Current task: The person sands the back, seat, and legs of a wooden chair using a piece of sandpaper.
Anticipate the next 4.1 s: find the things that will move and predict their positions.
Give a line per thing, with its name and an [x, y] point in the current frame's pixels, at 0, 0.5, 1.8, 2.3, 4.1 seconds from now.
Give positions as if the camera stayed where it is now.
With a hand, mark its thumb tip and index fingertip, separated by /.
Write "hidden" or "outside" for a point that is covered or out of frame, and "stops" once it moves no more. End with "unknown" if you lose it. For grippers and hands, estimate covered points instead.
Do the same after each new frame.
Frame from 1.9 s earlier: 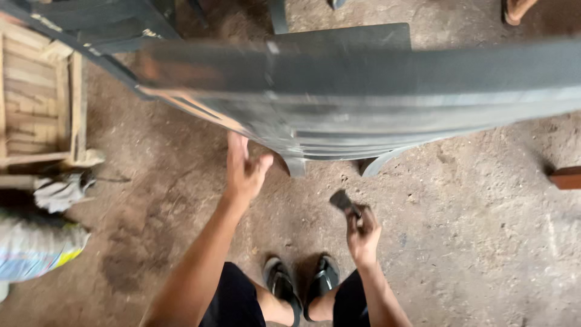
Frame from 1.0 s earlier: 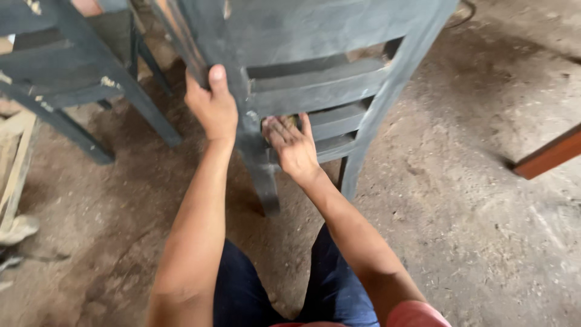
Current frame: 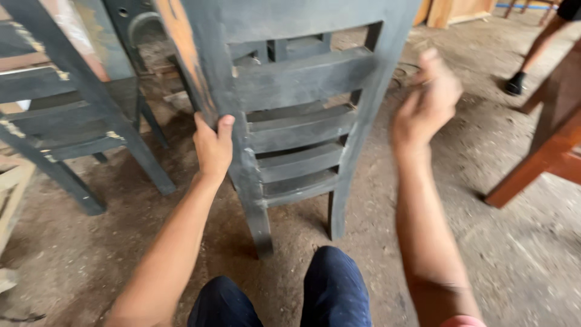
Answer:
dark gray wooden chair: [300, 129] [286, 119] [255, 115] [247, 129] [259, 124]
folded yellow sandpaper: [425, 53] [334, 54] outside outside [322, 191]
left hand: [228, 113]/[207, 105] outside outside outside outside
right hand: [412, 68]/[416, 54] [335, 57]/[320, 51] [355, 27]/outside [210, 31]/[172, 4] [325, 193]/[322, 178]

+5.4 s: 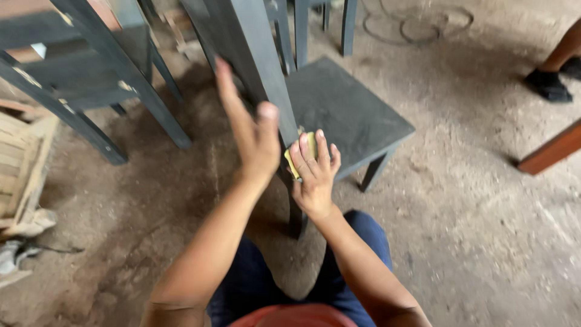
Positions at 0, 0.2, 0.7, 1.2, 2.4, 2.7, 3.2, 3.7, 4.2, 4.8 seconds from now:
dark gray wooden chair: [313, 109] [312, 115] [306, 104] [304, 100] stops
folded yellow sandpaper: [299, 154] [338, 180] [334, 158] [299, 162] [286, 151] [287, 147] [291, 157] [288, 152] [290, 164] [271, 142]
left hand: [268, 114]/[231, 72] [301, 116]/[240, 95] [264, 68]/[218, 50] [256, 51]/[210, 35] [261, 49]/[220, 39] [261, 48]/[217, 37] [259, 48]/[210, 30] [262, 44]/[222, 38] [253, 39]/[222, 38] [257, 49]/[210, 33]
right hand: [295, 164]/[296, 144] [332, 174]/[330, 163] [333, 161]/[333, 153] [298, 170]/[296, 152] [284, 154]/[285, 142] [288, 155]/[288, 143] [287, 156]/[289, 140] [288, 160]/[289, 145] [289, 166]/[290, 145] [278, 149]/[278, 136]

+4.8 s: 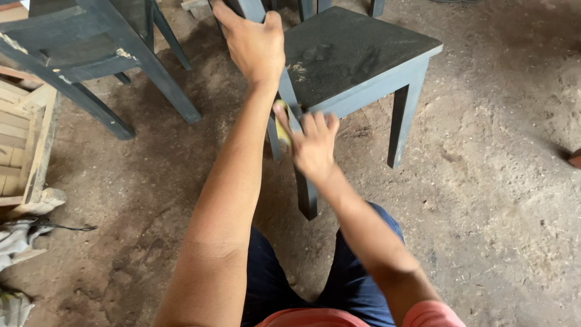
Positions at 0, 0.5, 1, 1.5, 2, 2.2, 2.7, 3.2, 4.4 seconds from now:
dark gray wooden chair: [320, 74] [321, 82] [322, 76] [302, 74] [302, 73] [300, 69] [316, 75] [303, 71] [305, 74]
folded yellow sandpaper: [282, 124] [297, 137] [318, 144] [392, 91] [386, 82] [353, 85] [429, 54] [306, 130] [292, 128]
left hand: [268, 15]/outside [274, 9]/[227, 1] [272, 13]/outside [232, 2]/outside outside outside [248, 11]/outside [249, 8]/outside [257, 11]/outside
right hand: [290, 133]/[290, 118] [303, 149]/[303, 119] [326, 142]/[321, 121] [386, 91]/[392, 72] [385, 89]/[372, 87] [365, 79]/[358, 80] [415, 61]/[431, 46] [310, 138]/[309, 127] [292, 131]/[294, 119]

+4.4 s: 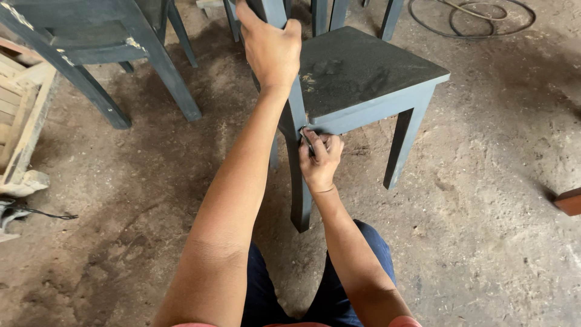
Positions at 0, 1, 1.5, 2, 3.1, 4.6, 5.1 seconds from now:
folded yellow sandpaper: [306, 139] [305, 144] [301, 143] [301, 139] [302, 143] [285, 116] [311, 177]
left hand: [289, 23]/outside [285, 14]/outside [287, 14]/outside [288, 25]/outside [289, 23]/outside [283, 25]/outside [277, 21]/outside
right hand: [305, 142]/[308, 131] [303, 156]/[306, 136] [304, 151]/[304, 128] [305, 152]/[305, 130] [306, 152]/[305, 133] [301, 141]/[293, 113] [314, 191]/[311, 175]

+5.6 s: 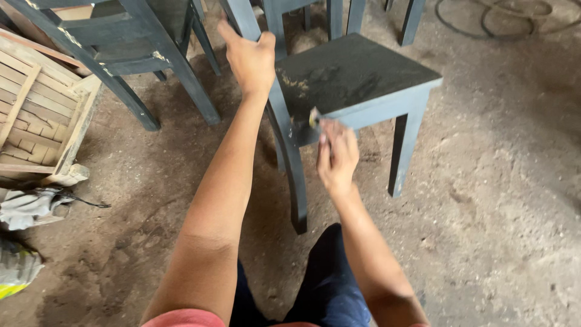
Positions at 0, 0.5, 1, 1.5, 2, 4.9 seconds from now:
dark gray wooden chair: [313, 91] [329, 76] [329, 76] [329, 76] [329, 76] hidden
folded yellow sandpaper: [315, 119] [313, 71] [311, 77] [323, 86] [311, 93] [380, 236]
left hand: [265, 36]/[224, 10] [248, 99]/[226, 75] [342, 285]/[345, 263] [336, 264]/[339, 249] [311, 208]/[313, 195] unknown
right hand: [327, 136]/[324, 125] [308, 87]/[306, 77] [312, 79]/[313, 75] [321, 91]/[324, 90] [312, 100]/[313, 93] [381, 244]/[375, 230]

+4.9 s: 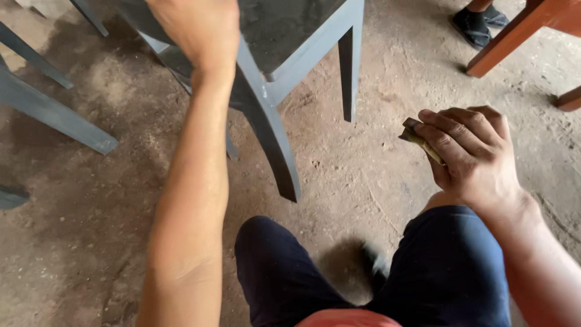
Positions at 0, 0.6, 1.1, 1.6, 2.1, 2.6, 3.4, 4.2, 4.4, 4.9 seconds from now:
dark gray wooden chair: hidden [286, 47] [285, 35] [282, 29] [266, 35] [267, 37] [265, 37] [263, 38] [263, 39] [265, 35]
folded yellow sandpaper: [419, 137] [335, 161] [356, 28] [346, 24] [277, 103] [255, 107] [250, 103] [260, 113] stops
right hand: [421, 144]/[414, 134] [338, 165]/[334, 155] [354, 25]/[356, 12] [340, 37]/[336, 24] [279, 104]/[273, 87] [271, 110]/[260, 92] [267, 114]/[257, 89] [266, 118]/[262, 93] [261, 111]/[254, 90] [259, 111]/[251, 91]

